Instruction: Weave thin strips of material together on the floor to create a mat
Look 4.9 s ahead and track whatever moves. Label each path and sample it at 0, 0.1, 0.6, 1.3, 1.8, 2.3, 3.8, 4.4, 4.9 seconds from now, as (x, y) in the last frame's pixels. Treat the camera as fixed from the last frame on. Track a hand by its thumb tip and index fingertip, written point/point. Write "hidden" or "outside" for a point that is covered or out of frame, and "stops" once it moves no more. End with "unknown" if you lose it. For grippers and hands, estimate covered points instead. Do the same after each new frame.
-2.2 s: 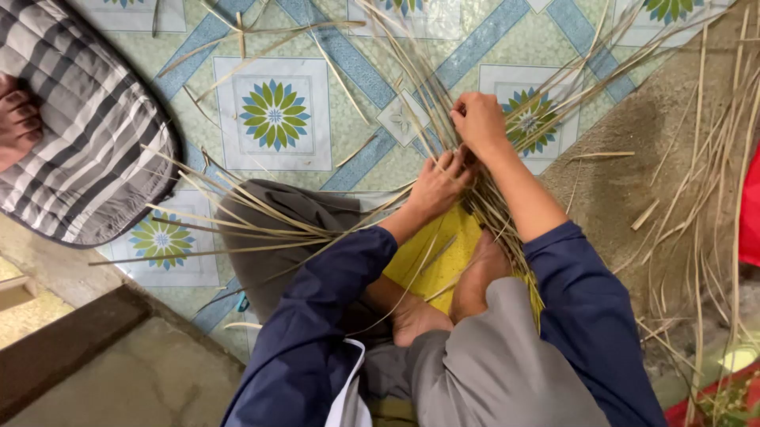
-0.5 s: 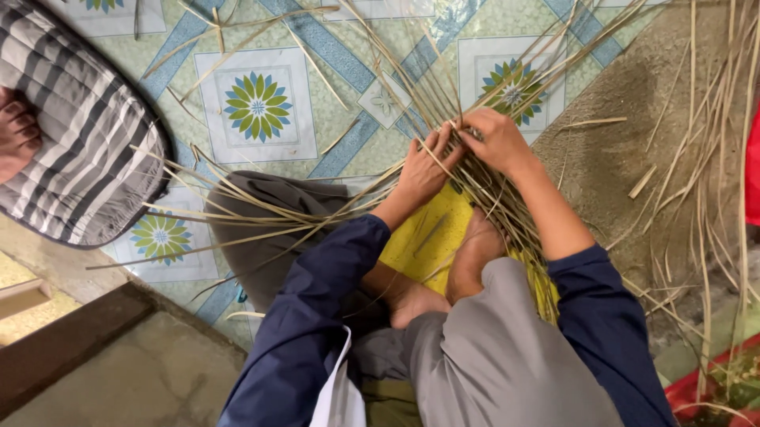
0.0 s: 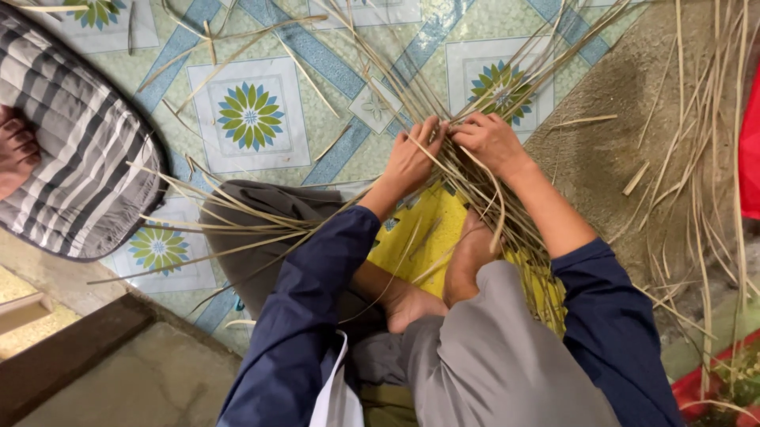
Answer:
right hand: (455, 141)/(459, 140) (454, 140)/(459, 139) (458, 129)/(450, 127) (452, 127)/(449, 120) (447, 120)/(447, 118) (425, 106)/(447, 105) (472, 142)/(478, 137) (447, 125)/(452, 115) (454, 134)/(458, 126)

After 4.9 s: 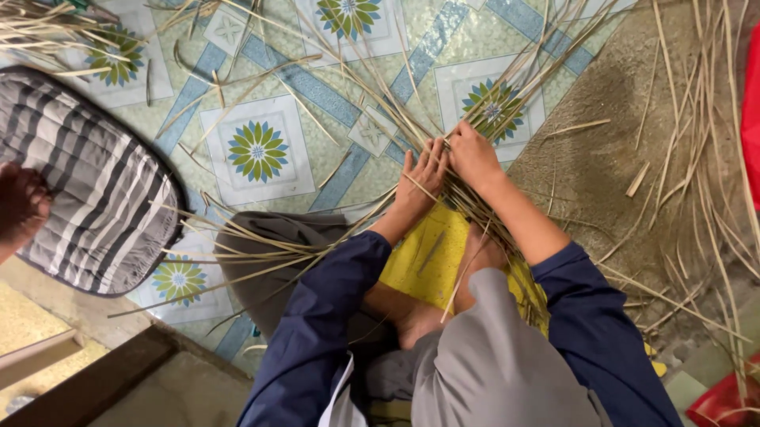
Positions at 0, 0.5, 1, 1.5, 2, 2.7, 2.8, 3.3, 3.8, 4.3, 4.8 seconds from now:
partly woven mat of thin strips: (452, 178) (452, 181) (455, 180) (453, 177) (458, 176) (446, 187) (448, 187) (448, 176) (458, 190) (436, 156) (431, 167)
left hand: (438, 173)/(446, 148) (440, 171)/(445, 148) (439, 167)/(441, 147) (441, 170)/(441, 148) (443, 162)/(449, 150) (434, 180)/(432, 168) (437, 182)/(435, 166) (411, 156)/(427, 143) (452, 184)/(452, 162) (421, 144)/(424, 127) (411, 132)/(418, 117)
right hand: (453, 153)/(456, 145) (450, 155)/(455, 151) (459, 151)/(464, 151) (399, 115)/(394, 108) (451, 137)/(453, 136) (439, 153)/(436, 149) (446, 157)/(445, 151) (429, 160)/(423, 156) (453, 165)/(419, 167) (495, 258)/(488, 255) (446, 141)/(447, 132)

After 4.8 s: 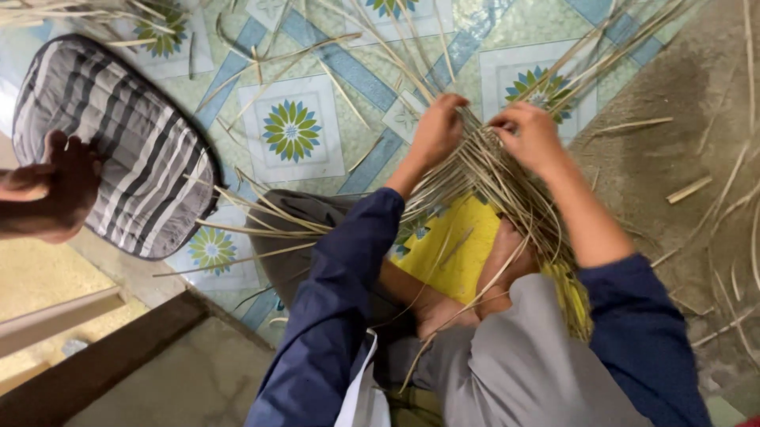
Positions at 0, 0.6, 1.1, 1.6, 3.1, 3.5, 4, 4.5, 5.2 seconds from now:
partly woven mat of thin strips: (473, 160) (471, 156) (469, 160) (471, 159) (472, 159) (471, 156) (469, 153) (466, 154) (474, 144)
left hand: (456, 121)/(465, 106) (454, 77)/(437, 84) (461, 88)/(452, 80) (492, 412)/(504, 411) (448, 77)/(429, 70) (444, 82)/(418, 84) (450, 86)/(438, 100) (461, 83)/(451, 81) (472, 113)/(467, 98)
right hand: (492, 134)/(494, 125) (472, 139)/(477, 125) (473, 140)/(474, 128) (472, 129)/(475, 118) (474, 136)/(479, 122) (473, 133)/(478, 119) (472, 133)/(478, 119) (473, 132)/(476, 116) (477, 120)/(478, 104)

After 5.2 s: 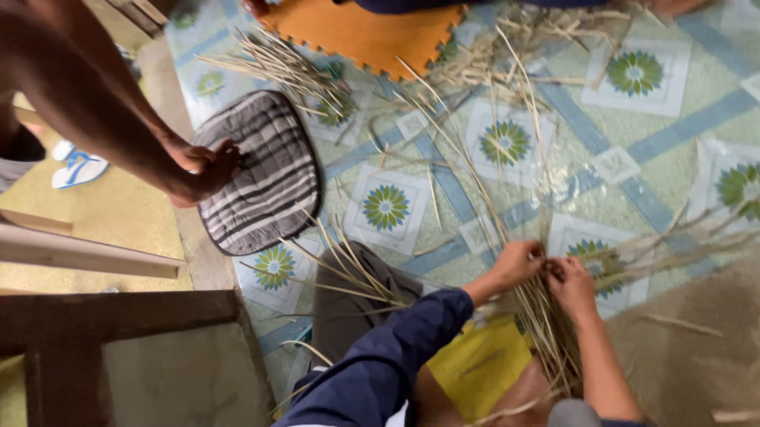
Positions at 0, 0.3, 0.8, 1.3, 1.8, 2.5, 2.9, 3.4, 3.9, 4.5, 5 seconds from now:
partly woven mat of thin strips: (534, 291) (541, 289) (541, 297) (551, 303) (537, 284) (529, 293) stops
left hand: (541, 263)/(541, 250) (541, 252)/(541, 240) (544, 268)/(547, 264) (551, 285)/(557, 269) (520, 284)/(520, 272) (516, 281)/(515, 273) (516, 279)/(517, 272) (520, 278)/(521, 272) stops
right hand: (543, 274)/(548, 262) (552, 276)/(555, 264) (550, 278)/(553, 264) (554, 269)/(553, 261) (542, 275)/(552, 266) (530, 282)/(540, 272) (523, 287)/(538, 273) (525, 288)/(538, 276) (524, 289)/(533, 274) stops

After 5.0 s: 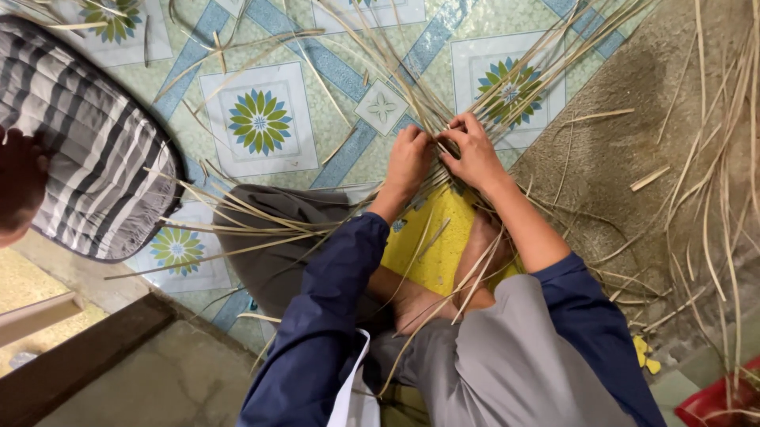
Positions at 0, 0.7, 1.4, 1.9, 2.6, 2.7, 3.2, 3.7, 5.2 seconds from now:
partly woven mat of thin strips: (441, 159) (457, 155) (462, 155) (444, 158) (442, 158) (444, 158) (454, 162) (453, 164) (444, 161)
left hand: (433, 144)/(429, 144) (437, 145)/(435, 140) (430, 143)/(419, 104) (434, 141)/(432, 132) (432, 143)/(433, 139) (432, 144)/(434, 142) (437, 151)/(436, 143) (433, 161)/(436, 149) (437, 114)/(419, 78)
right hand: (442, 157)/(439, 138) (468, 187)/(471, 181) (527, 133)/(526, 121) (450, 149)/(443, 141) (440, 137)/(437, 131) (440, 136)/(438, 130) (447, 137)/(441, 132) (444, 150)/(440, 132) (444, 156)/(447, 141)

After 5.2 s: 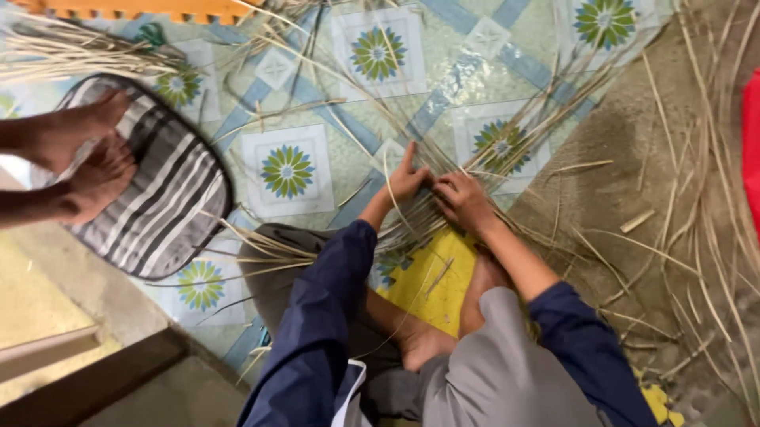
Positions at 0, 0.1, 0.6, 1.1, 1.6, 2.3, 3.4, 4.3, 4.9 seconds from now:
partly woven mat of thin strips: (435, 206) (434, 203) (444, 210) (437, 202) (440, 191) (442, 193) (440, 201) stops
left hand: (428, 168)/(412, 141) (424, 155)/(412, 142) (358, 111)/(371, 119) (424, 179)/(419, 174) (429, 172)/(421, 170) (431, 173)/(422, 166) (430, 184)/(431, 182) (429, 183)/(429, 188) (432, 183)/(430, 188)
right hand: (433, 199)/(435, 187) (432, 199)/(433, 190) (433, 199)/(434, 193) (442, 170)/(446, 166) (448, 167)/(449, 159) (448, 173)/(450, 164) (429, 173)/(431, 168) (436, 180)/(441, 180) (441, 190)/(442, 187)

